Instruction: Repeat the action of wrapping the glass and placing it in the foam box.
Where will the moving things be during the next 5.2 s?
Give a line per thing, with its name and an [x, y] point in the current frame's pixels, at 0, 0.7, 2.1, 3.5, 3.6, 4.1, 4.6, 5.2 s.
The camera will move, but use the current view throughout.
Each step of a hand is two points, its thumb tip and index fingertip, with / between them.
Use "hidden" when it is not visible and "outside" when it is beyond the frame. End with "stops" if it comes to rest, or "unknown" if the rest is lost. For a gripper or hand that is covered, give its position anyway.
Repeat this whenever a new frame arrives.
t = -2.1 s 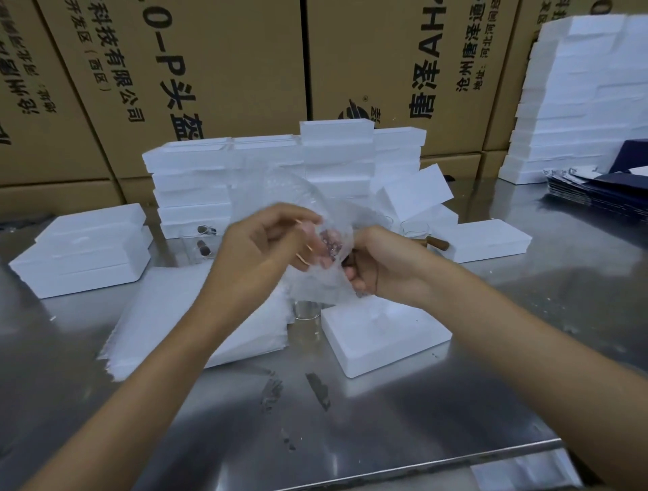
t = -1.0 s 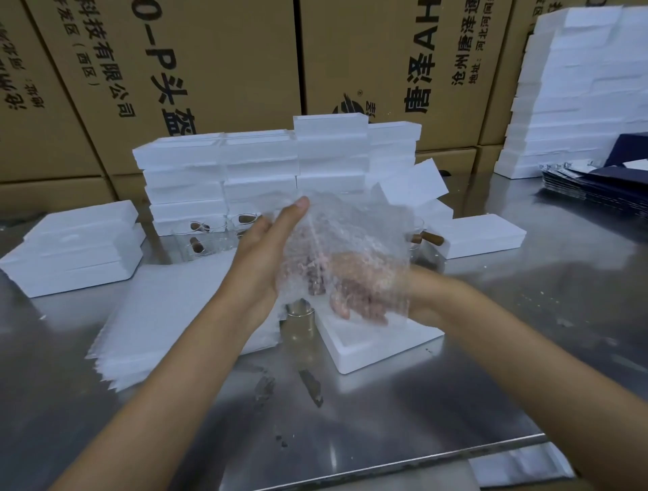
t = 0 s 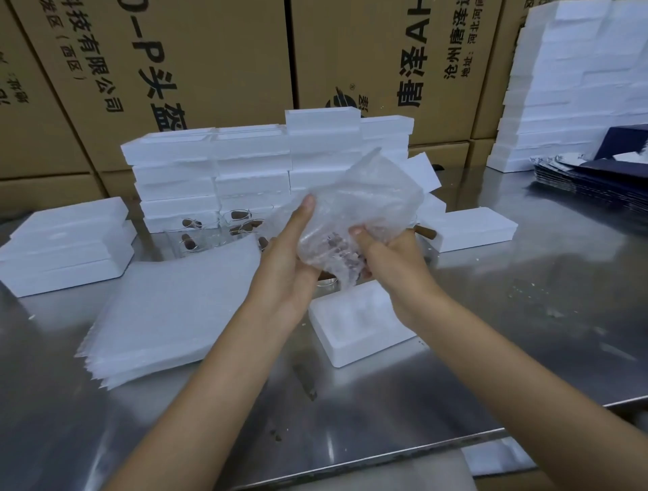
glass cup with wooden handle: [319, 246] [395, 326] [392, 338] [361, 285] [362, 285] [365, 280] [362, 282] [348, 295]
clear bubble wrap bag: [349, 216] [410, 303] [401, 337] [371, 285] [372, 284] [374, 279] [370, 281] [357, 297]
white foam box base: [367, 322] [367, 322] [367, 322] [377, 306] [379, 306] stops
white foam box lid: [469, 228] [469, 228] [469, 228] [469, 228] [469, 228] [468, 229] [493, 257] [378, 264]
left hand: [319, 202]/[331, 200] [425, 353]/[412, 276] [395, 360]/[378, 354] [364, 287]/[349, 258] [363, 287]/[351, 258] [361, 285]/[355, 257] [361, 287]/[351, 253] [316, 257]/[338, 251]
right hand: [355, 226]/[351, 224] [422, 286]/[453, 295] [425, 342]/[408, 331] [408, 292]/[396, 278] [421, 275]/[410, 271] [468, 251]/[463, 217] [466, 271]/[481, 233] [362, 289]/[349, 234]

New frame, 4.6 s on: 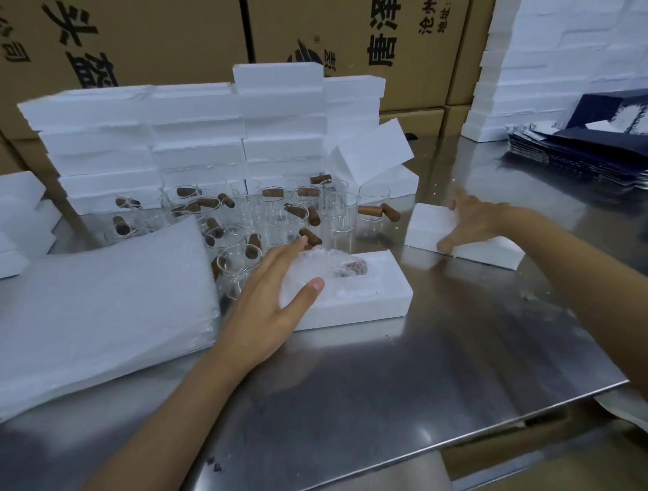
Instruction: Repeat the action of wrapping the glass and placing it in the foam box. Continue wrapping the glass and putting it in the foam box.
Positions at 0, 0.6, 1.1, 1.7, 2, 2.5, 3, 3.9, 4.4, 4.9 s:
glass cup with wooden handle: [319, 273] [302, 289] hidden hidden hidden hidden hidden hidden hidden hidden
clear bubble wrap bag: [328, 272] [313, 291] hidden hidden hidden hidden hidden hidden hidden hidden
white foam box base: [349, 293] [349, 293] [349, 293] [349, 293] [348, 299] [325, 223] [81, 200] outside outside outside
white foam box lid: [466, 236] [337, 252] [339, 261] [346, 262] [347, 261] [323, 174] [72, 151] outside outside outside
left hand: [318, 278]/[309, 237] [263, 245]/[293, 236] [293, 260]/[275, 228] [290, 262]/[281, 234] [284, 269]/[279, 256] [245, 183]/[216, 172] outside outside outside [209, 160]/[209, 158]
right hand: [438, 252]/[454, 209] [317, 284]/[304, 216] [316, 292]/[309, 234] [331, 273]/[334, 208] [389, 250]/[385, 272] [379, 161]/[366, 166] [163, 142]/[188, 176] [249, 210]/[249, 215] [290, 212]/[286, 213] [345, 214]/[339, 208]

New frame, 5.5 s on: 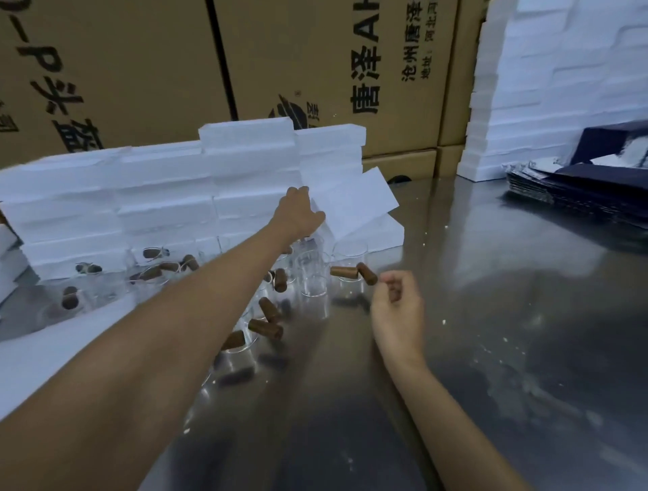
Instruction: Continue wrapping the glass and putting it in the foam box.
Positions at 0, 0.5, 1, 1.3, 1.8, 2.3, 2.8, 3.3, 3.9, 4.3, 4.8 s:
white foam box base: [354, 202] [364, 196] [344, 287] [319, 401] [303, 417] stops
glass cup with wooden handle: [172, 365] [172, 365] [172, 365] [172, 365] [173, 364] [170, 338] [73, 366] [109, 326] [148, 332] [133, 343] [120, 389]
clear bubble wrap bag: [61, 349] [61, 349] [61, 349] [61, 349] [38, 398] [50, 400] [47, 388] [59, 244] [181, 311] [198, 318] [237, 340]
left hand: [322, 212]/[305, 189] [336, 205]/[329, 196] [279, 337]/[272, 325] [260, 468]/[261, 447] [119, 333]/[90, 347] [75, 343]/[73, 368] [2, 324]/[17, 356] outside [79, 319]/[102, 280] [58, 271]/[127, 261] [67, 315]/[147, 263]
right hand: [382, 287]/[379, 280] [386, 285]/[384, 278] [438, 281]/[428, 276] [416, 283]/[403, 284] [222, 349]/[212, 338] [210, 322]/[214, 323] [102, 355]/[113, 346] [149, 318]/[128, 334] [196, 321]/[191, 312] [181, 341]/[178, 328] [215, 364]/[161, 394]

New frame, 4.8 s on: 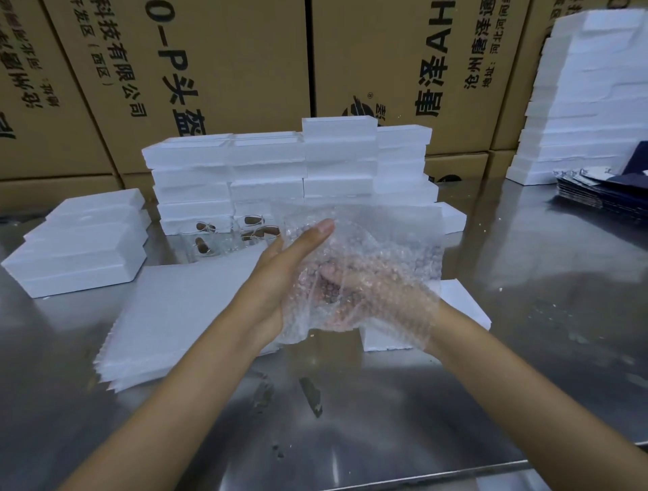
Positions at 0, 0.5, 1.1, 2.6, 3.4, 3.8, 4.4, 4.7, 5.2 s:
white foam box lid: [450, 218] [450, 218] [450, 218] [450, 218] [450, 218] [450, 218] [450, 218] [424, 217] [443, 181]
glass cup with wooden handle: [304, 283] [306, 258] [328, 343] [331, 351] [375, 282] [392, 296] [396, 291] [389, 288] [390, 289]
clear bubble wrap bag: [359, 271] [349, 229] [335, 318] [338, 348] [388, 277] [404, 295] [406, 292] [399, 288] [401, 289]
left hand: [324, 218]/[305, 211] [301, 200]/[334, 203] [350, 369]/[342, 305] [347, 371]/[336, 358] [396, 290]/[380, 284] [410, 311]/[388, 304] [400, 285]/[397, 274] [397, 283]/[394, 274] [371, 269]/[385, 256]
right hand: [350, 283]/[331, 288] [331, 276]/[328, 281] [338, 313]/[366, 331] [364, 349]/[349, 342] [421, 274]/[415, 262] [429, 292]/[424, 290] [468, 238]/[455, 216] [439, 235]/[436, 218] [469, 169]/[467, 179]

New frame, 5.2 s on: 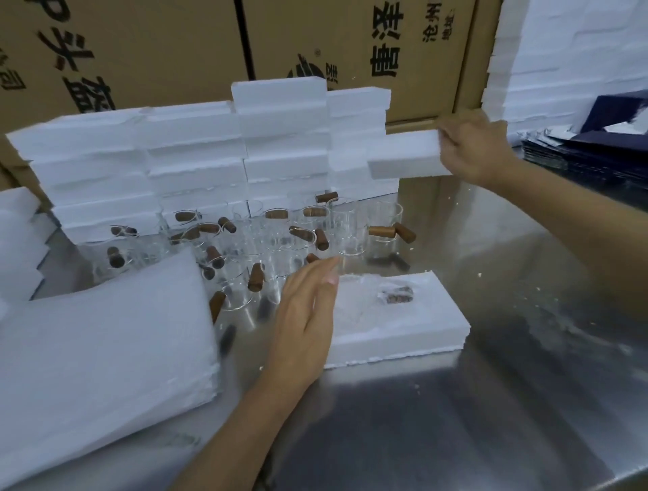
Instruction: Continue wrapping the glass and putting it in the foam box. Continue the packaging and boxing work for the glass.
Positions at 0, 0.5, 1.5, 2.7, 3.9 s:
white foam box base: [393, 319] [393, 319] [389, 328] outside outside
white foam box lid: [410, 153] [399, 288] [386, 286] outside outside
left hand: [328, 278]/[345, 255] [289, 269]/[301, 240] [339, 289]/[303, 262] outside outside
right hand: [438, 135]/[436, 148] [358, 244]/[375, 269] [428, 217]/[432, 249] [264, 256]/[275, 256] [286, 268]/[288, 263]

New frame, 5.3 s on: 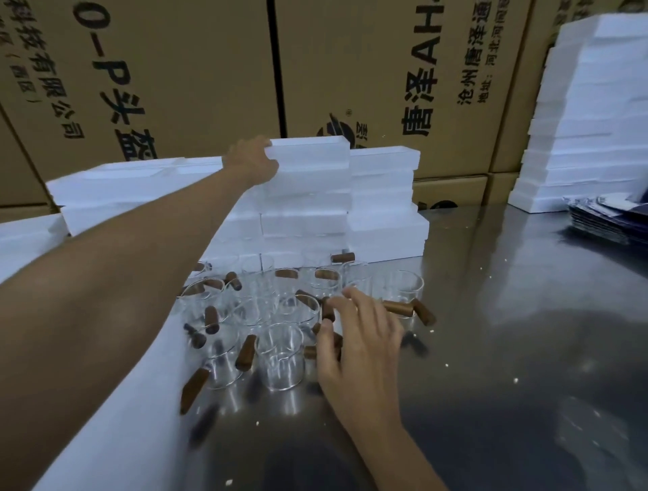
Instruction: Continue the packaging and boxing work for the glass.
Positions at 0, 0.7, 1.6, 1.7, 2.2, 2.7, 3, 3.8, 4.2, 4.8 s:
white foam box base: [304, 153] [237, 397] outside stops
glass cup with wooden handle: [280, 356] hidden [290, 364] [287, 344] [159, 403] [184, 400] [201, 442] [163, 401] outside outside
clear bubble wrap bag: [127, 415] [127, 415] [90, 415] [88, 412] [95, 412] [183, 373] [238, 365] [246, 360] [300, 463] [282, 468]
left hand: [272, 160]/[267, 142] [179, 412]/[190, 377] [145, 389]/[136, 406] [124, 382]/[123, 400] [23, 368]/[47, 390] outside/[2, 416] [58, 424]/[137, 309] [154, 408]/[159, 332] outside outside
right hand: [328, 323]/[326, 306] [385, 322]/[375, 307] [314, 357]/[322, 369] [315, 345]/[319, 357] [177, 411]/[179, 427] [215, 437]/[189, 439] [232, 454]/[200, 432] [391, 420]/[373, 386] outside outside/[298, 474]

